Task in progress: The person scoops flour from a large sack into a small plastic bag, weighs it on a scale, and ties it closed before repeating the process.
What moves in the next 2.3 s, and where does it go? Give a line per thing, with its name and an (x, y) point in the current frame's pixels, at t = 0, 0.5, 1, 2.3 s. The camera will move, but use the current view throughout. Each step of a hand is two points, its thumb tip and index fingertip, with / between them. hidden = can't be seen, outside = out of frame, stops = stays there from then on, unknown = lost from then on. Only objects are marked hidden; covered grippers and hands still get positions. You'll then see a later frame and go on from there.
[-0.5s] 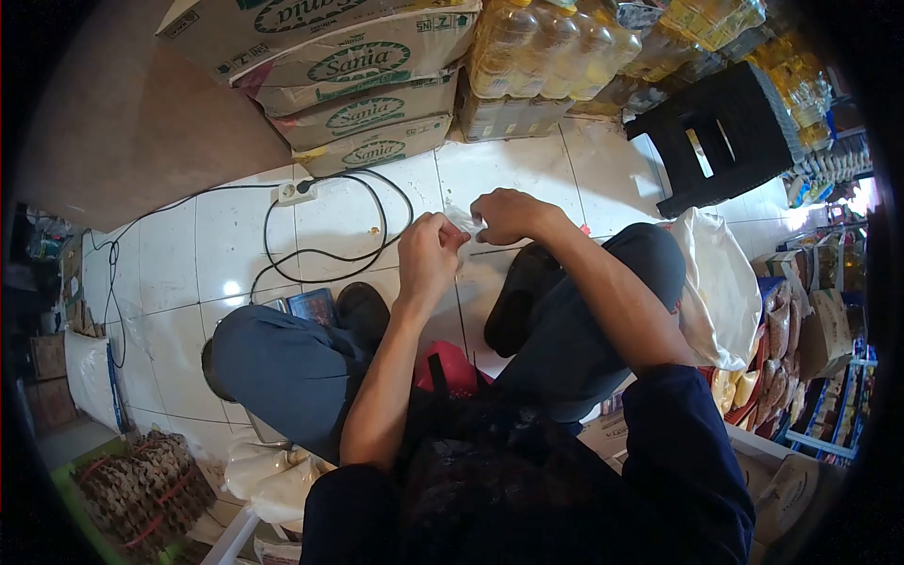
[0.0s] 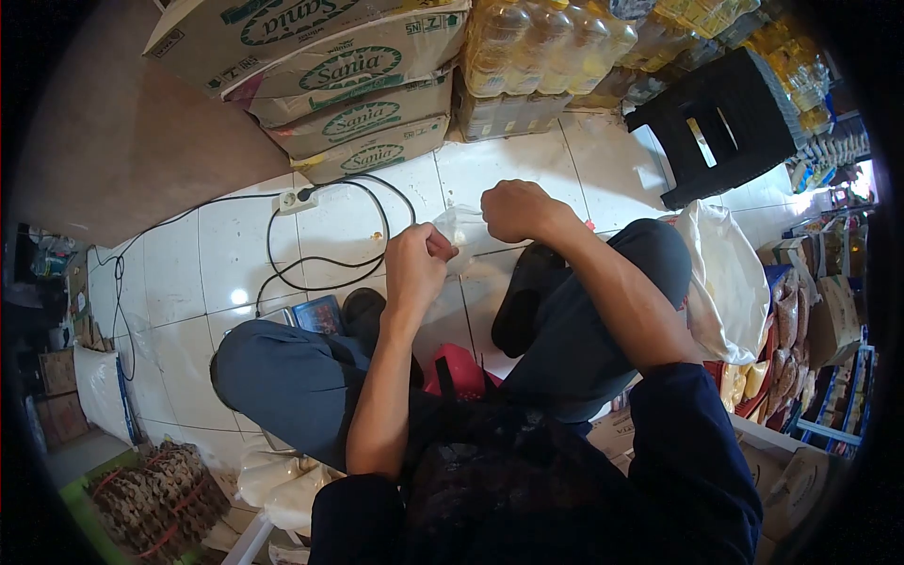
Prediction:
small clear plastic bag: (459, 233) (462, 242) (452, 254) (437, 261)
left hand: (451, 251)/(442, 252) (458, 238)/(434, 241) (427, 224)/(421, 233) (402, 256)/(391, 228)

